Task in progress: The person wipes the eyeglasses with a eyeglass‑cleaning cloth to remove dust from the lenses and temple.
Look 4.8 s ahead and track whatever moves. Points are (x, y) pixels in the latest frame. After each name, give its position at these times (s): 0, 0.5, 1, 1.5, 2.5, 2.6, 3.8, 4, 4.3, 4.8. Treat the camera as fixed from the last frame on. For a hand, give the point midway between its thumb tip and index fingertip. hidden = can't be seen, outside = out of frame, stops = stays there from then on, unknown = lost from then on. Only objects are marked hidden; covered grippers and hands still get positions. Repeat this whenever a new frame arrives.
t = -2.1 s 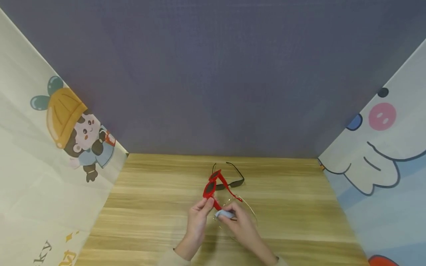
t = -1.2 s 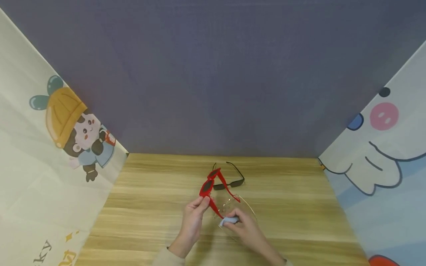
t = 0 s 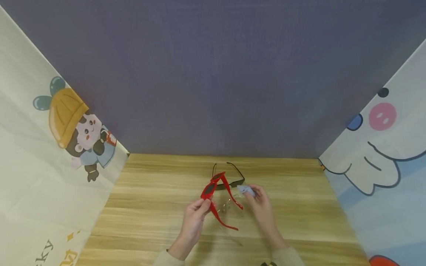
red sunglasses: (214, 184) (225, 187) (229, 190) (227, 187) (232, 193) (232, 193) (227, 189) (230, 192) (231, 193) (227, 188)
light blue cleaning cloth: (246, 191) (243, 184) (246, 185) (242, 199) (248, 193) (248, 193) (240, 201) (245, 193) (247, 193) (239, 207)
left hand: (214, 202) (220, 208) (226, 214) (225, 212) (228, 214) (227, 213) (220, 209) (223, 212) (225, 213) (221, 210)
right hand: (248, 192) (244, 185) (244, 183) (241, 199) (245, 190) (245, 190) (240, 200) (243, 191) (244, 191) (239, 206)

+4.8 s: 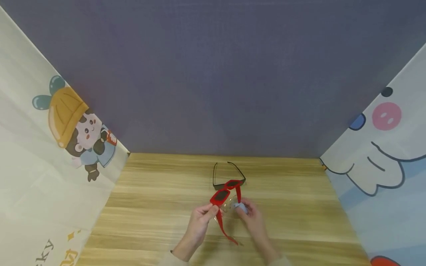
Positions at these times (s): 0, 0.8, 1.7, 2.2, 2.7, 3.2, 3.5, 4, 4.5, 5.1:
red sunglasses: (228, 188) (222, 187) (190, 182) (188, 186) stops
light blue cleaning cloth: (240, 208) (244, 209) (257, 208) (259, 209) (257, 210) (258, 210) (260, 210) (260, 211) stops
left hand: (222, 211) (216, 208) (191, 202) (185, 206) (185, 206) (186, 200) (194, 191) (209, 186) (216, 185) (225, 196)
right hand: (239, 206) (246, 208) (260, 206) (261, 208) stops

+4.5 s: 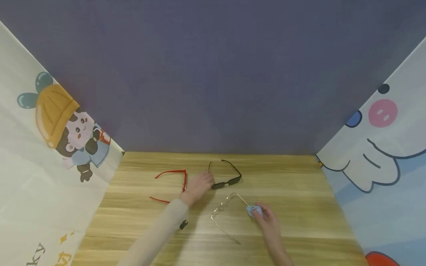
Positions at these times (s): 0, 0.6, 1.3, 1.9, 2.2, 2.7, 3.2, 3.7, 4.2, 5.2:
black sunglasses: (226, 183) (229, 183) (230, 186) (233, 188) stops
light blue cleaning cloth: (254, 211) (253, 211) (248, 198) (231, 201) (231, 202) (239, 195) (235, 201) (233, 203) (240, 196) (235, 203)
left hand: (212, 184) (221, 195) (226, 204) (231, 207) (231, 208) (231, 212) stops
right hand: (257, 210) (257, 210) (255, 195) (231, 201) (230, 203) (238, 198) (234, 202) (232, 204) (239, 195) (234, 203)

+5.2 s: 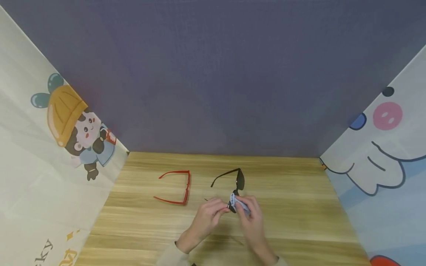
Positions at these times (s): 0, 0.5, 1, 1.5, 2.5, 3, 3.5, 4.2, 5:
black sunglasses: (238, 189) (238, 191) (237, 192) (240, 195) (243, 199) stops
light blue cleaning cloth: (239, 203) (244, 200) (245, 200) (250, 192) (255, 190) (249, 194) (254, 188) (251, 193) (251, 192)
left hand: (233, 212) (234, 214) (233, 214) (234, 218) (238, 222) stops
right hand: (238, 203) (242, 199) (244, 200) (250, 193) (254, 188) (248, 194) (253, 187) (250, 192) (250, 192)

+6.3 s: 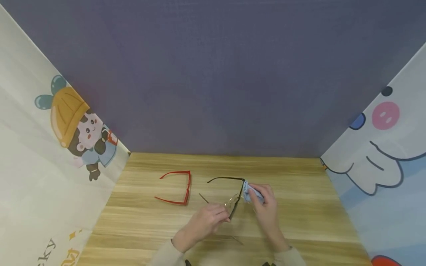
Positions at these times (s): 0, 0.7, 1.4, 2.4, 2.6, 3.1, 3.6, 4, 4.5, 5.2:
black sunglasses: (239, 198) (235, 194) (235, 191) (236, 190) (236, 190) (237, 192) (235, 189) (235, 189) (236, 191) (236, 192)
light blue cleaning cloth: (252, 192) (227, 203) (229, 199) (230, 203) (230, 203) (231, 198) (229, 201) (230, 202) (230, 202) (229, 199)
left hand: (233, 223) (228, 216) (225, 212) stops
right hand: (251, 190) (227, 204) (230, 201) (229, 204) (229, 205) (234, 199) (231, 202) (229, 204) (230, 202) (233, 199)

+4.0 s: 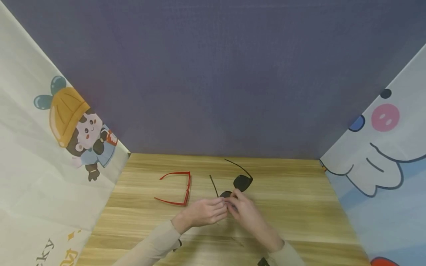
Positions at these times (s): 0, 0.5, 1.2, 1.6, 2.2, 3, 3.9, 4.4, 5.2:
black sunglasses: (234, 190) (235, 192) (235, 193) (236, 194) (237, 195) (238, 199) stops
light blue cleaning cloth: (229, 203) (229, 203) (228, 200) (234, 189) (239, 191) (244, 189) (242, 193) (247, 191) (242, 194)
left hand: (226, 210) (226, 211) (225, 211) (224, 212) (227, 215) (228, 217) stops
right hand: (228, 205) (229, 203) (232, 200) (237, 191) (242, 192) (248, 189) (245, 193) (250, 191) (243, 196)

